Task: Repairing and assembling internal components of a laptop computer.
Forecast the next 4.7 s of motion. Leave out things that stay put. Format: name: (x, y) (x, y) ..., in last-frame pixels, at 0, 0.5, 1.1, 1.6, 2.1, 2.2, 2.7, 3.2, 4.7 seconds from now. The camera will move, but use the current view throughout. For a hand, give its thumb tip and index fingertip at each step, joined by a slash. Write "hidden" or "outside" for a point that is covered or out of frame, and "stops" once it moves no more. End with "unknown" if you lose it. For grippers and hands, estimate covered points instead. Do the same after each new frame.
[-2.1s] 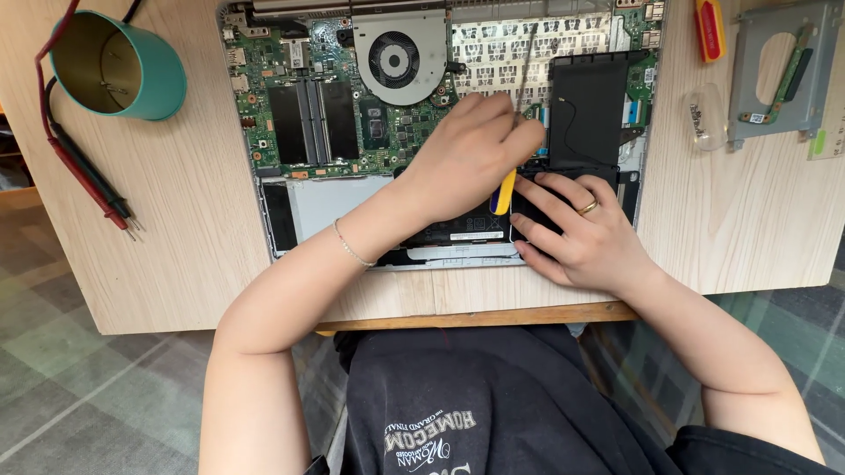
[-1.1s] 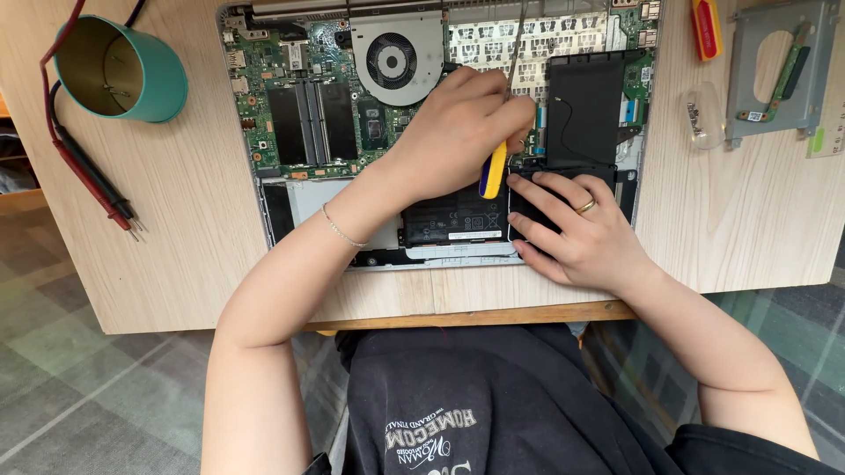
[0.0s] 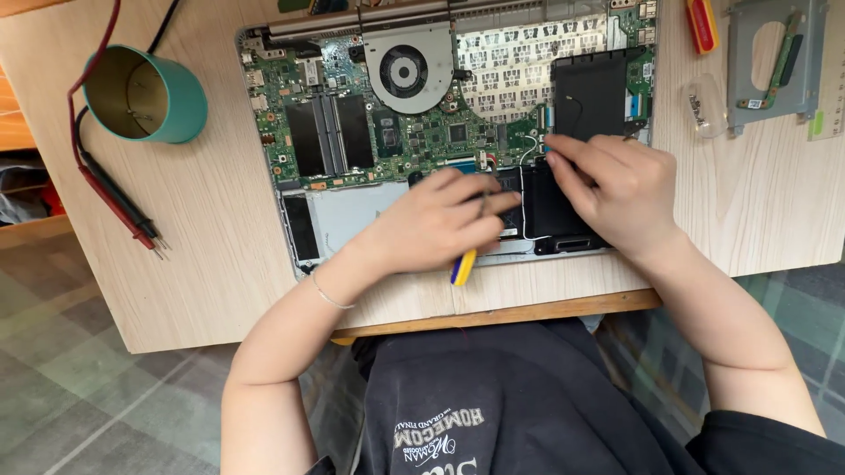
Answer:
yellow and blue screwdriver: (475, 235) (476, 242) (528, 188) (558, 153) (554, 148) (552, 154) (540, 167) (533, 171) (566, 169)
left hand: (492, 240)/(483, 224) (498, 274)/(487, 233) (533, 186)/(563, 168) (557, 149)/(566, 136) (550, 142)/(561, 131) (548, 145)/(561, 134) (542, 154)/(555, 145) (541, 157)/(549, 149) (560, 170)/(572, 151)
right hand: (550, 157)/(551, 145) (669, 144)/(674, 131) (631, 124)/(627, 102) (624, 137)/(606, 126) (633, 145)/(605, 134) (632, 159)/(606, 141) (625, 162)/(618, 140) (629, 170)/(617, 153) (634, 175)/(607, 150)

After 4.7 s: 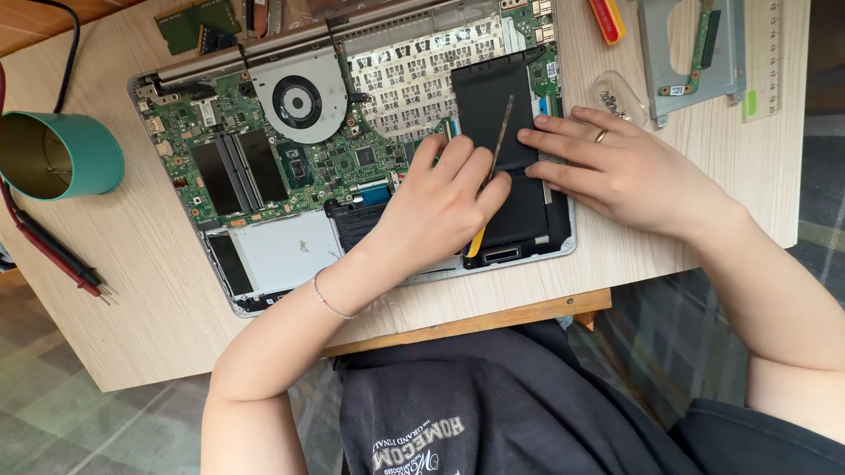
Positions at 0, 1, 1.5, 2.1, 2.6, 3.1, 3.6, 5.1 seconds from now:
yellow and blue screwdriver: (488, 195) (493, 193) (488, 192) (474, 190) (475, 193) (466, 191) (469, 189) (402, 264)
left hand: (483, 197)/(491, 177) (487, 189)/(487, 179) (482, 192)/(484, 183) (472, 191)/(472, 181) (472, 193)/(471, 184) (461, 184)/(465, 174) (464, 187)/(462, 179) (447, 266)/(439, 217)
right hand: (566, 189)/(533, 167) (562, 196)/(523, 176) (561, 201)/(518, 176) (560, 200)/(508, 177) (560, 200)/(506, 179) (565, 200)/(500, 183) (565, 199)/(497, 186) (555, 199)/(485, 180)

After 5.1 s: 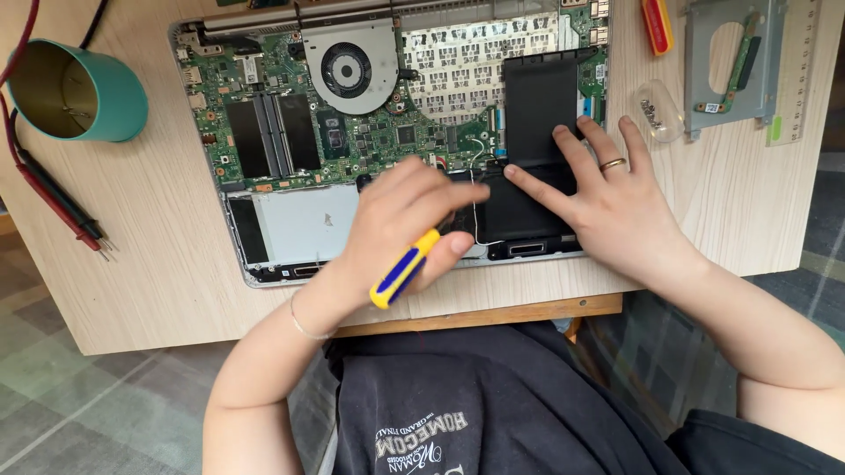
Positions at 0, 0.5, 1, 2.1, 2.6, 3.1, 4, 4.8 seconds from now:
yellow and blue screwdriver: (433, 237) (454, 224) (460, 231) (480, 250) (477, 248) (469, 244) (479, 240) (470, 246)
thin black antenna wire: hidden hidden hidden (487, 160) (497, 150) (497, 146) stops
left hand: (479, 244)/(476, 193) (467, 231)/(466, 208) (468, 235)/(467, 221) (482, 254)/(484, 235) (479, 252)/(483, 235) (473, 249)/(476, 232) (479, 236)/(476, 220) (474, 246)/(477, 223)
right hand: (576, 194)/(511, 167) (568, 196)/(514, 166) (574, 200)/(520, 166) (490, 182)/(484, 157) (504, 152)/(507, 133) (504, 149)/(508, 130) (506, 146)/(516, 128) (503, 143)/(519, 126)

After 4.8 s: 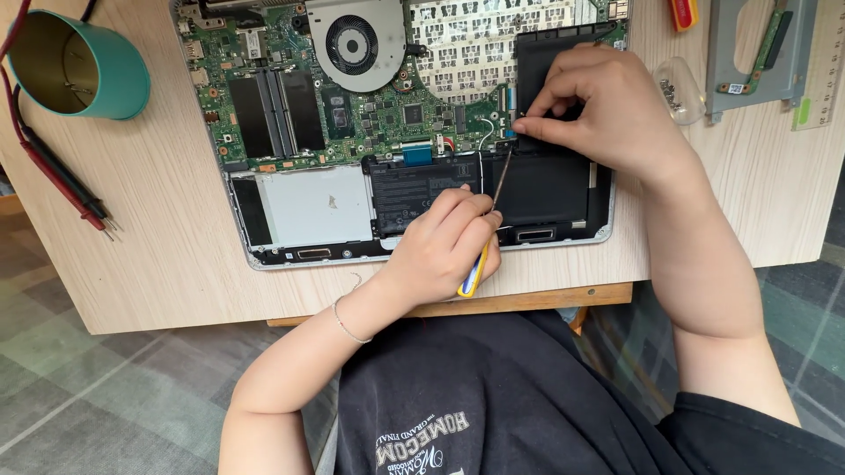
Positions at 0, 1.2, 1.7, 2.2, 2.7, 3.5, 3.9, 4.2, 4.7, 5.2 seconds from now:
yellow and blue screwdriver: (486, 237) (477, 218) (473, 210) (457, 196) (460, 196) (491, 210) (500, 219) (494, 225) (456, 245) (315, 163)
left hand: (490, 238)/(494, 214) (485, 224)/(485, 206) (482, 215)/(479, 198) (470, 196)/(467, 187) (472, 201)/(469, 192) (502, 212)/(492, 201) (505, 220)/(498, 208) (499, 223)/(495, 212) (465, 240)/(463, 232) (303, 172)/(312, 136)
right hand: (522, 132)/(539, 114) (522, 133)/(539, 115) (521, 134)/(539, 116) (526, 140)/(537, 119) (525, 139)/(536, 122) (527, 143)/(528, 124) (517, 140)/(522, 122) (514, 134)/(520, 120) (524, 126)/(523, 108) (533, 79)/(531, 67)

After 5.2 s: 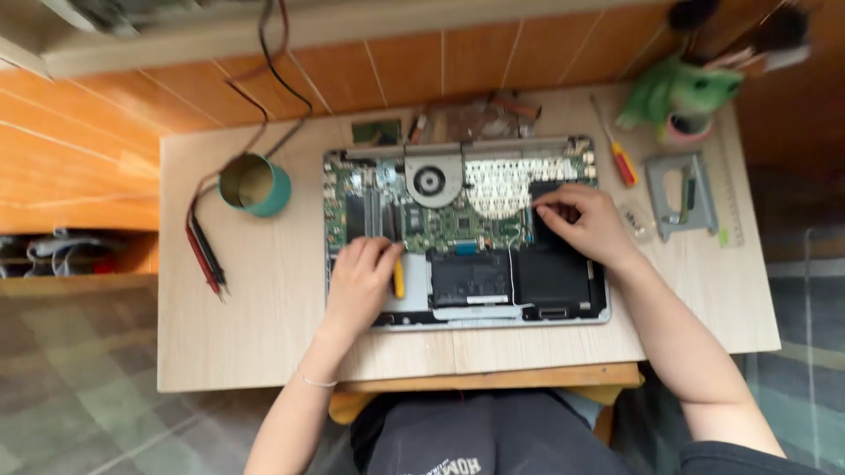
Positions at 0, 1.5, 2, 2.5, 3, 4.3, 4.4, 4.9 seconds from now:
yellow and blue screwdriver: (397, 259) (423, 252) stops
small Wi-Fi card with white label: (526, 131) hidden (543, 105) (553, 137) (567, 188) (539, 223) stops
left hand: (383, 266)/(395, 242) (366, 220)/(359, 186) (370, 225)/(362, 197) (377, 221)/(362, 200) (376, 220)/(364, 201) (516, 228)/(517, 226) (517, 228)/(520, 229) (521, 235)/(524, 211)
right hand: (541, 213)/(539, 206) (545, 117)/(565, 111) (538, 122)/(558, 97) (557, 114)/(573, 104) (588, 183)/(559, 193) (549, 233)/(547, 220) (549, 233)/(548, 229) (561, 224)/(555, 232)

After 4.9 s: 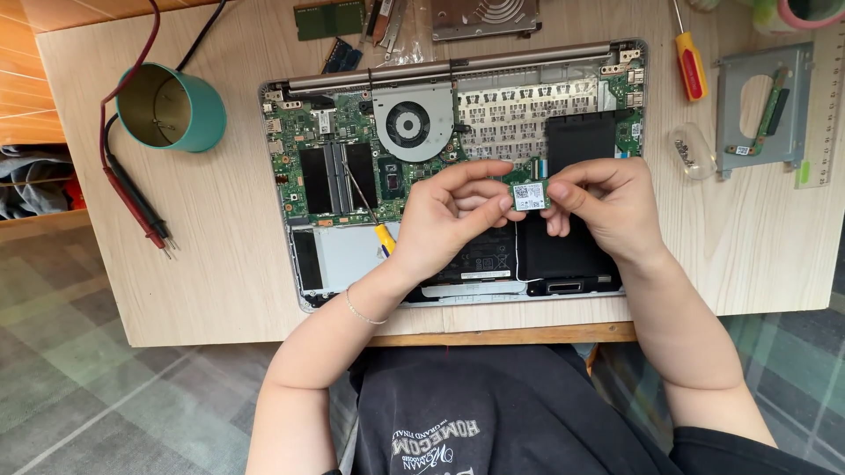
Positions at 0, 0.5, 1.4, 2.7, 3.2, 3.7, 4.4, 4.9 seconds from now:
yellow and blue screwdriver: (378, 223) (378, 223) (378, 223) (432, 211) (563, 109) (591, 137) (475, 243) (505, 191)
small Wi-Fi card with white label: (529, 197) (529, 196) (523, 177) (608, 116) (622, 111) (663, 95) (537, 151) (543, 139)
left hand: (503, 202)/(510, 167) (503, 202)/(508, 178) (480, 170)/(483, 155) (426, 232)/(429, 201) (562, 117)/(587, 45) (601, 142)/(607, 127) (473, 251)/(480, 232) (514, 208)/(522, 174)
right hand: (556, 184)/(548, 191) (548, 199)/(549, 188) (536, 169)/(546, 173) (636, 122)/(623, 127) (651, 116)/(634, 124) (686, 114)/(661, 119) (556, 144)/(561, 147) (561, 131)/(565, 139)

